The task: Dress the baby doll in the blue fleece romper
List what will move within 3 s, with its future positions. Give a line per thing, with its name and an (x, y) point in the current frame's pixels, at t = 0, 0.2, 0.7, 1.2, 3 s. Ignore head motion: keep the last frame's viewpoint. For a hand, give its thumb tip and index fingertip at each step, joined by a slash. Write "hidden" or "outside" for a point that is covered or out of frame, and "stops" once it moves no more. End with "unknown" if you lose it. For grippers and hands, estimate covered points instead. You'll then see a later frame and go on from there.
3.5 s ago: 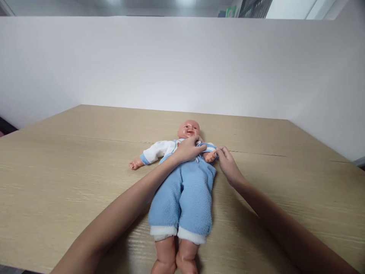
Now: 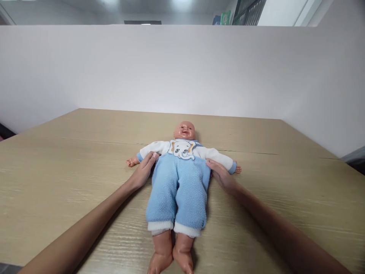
left hand: (157, 154)/(159, 161) (160, 156)/(162, 161) (163, 158)/(162, 164) (163, 156)/(161, 157) (182, 130)/(182, 128)

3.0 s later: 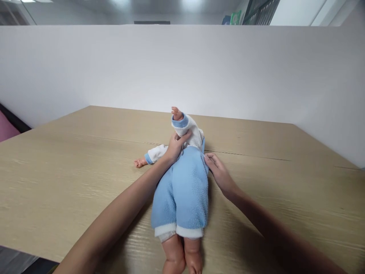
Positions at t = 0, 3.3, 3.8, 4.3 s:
blue fleece romper: (182, 186) hidden hidden (174, 179)
right hand: (205, 156)/(202, 161) (195, 166)/(195, 164) (207, 173)/(205, 175) (207, 174)/(205, 175)

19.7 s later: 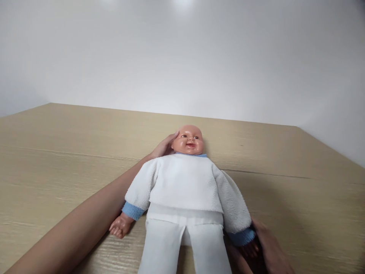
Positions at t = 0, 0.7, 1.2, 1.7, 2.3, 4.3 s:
baby doll: (185, 202) (186, 202) (186, 205) (187, 212) (185, 229) (185, 229)
left hand: (180, 132)/(191, 135) (182, 133)/(193, 138) (182, 132)/(194, 140) (180, 133)/(192, 141) (164, 143)/(172, 141) unknown

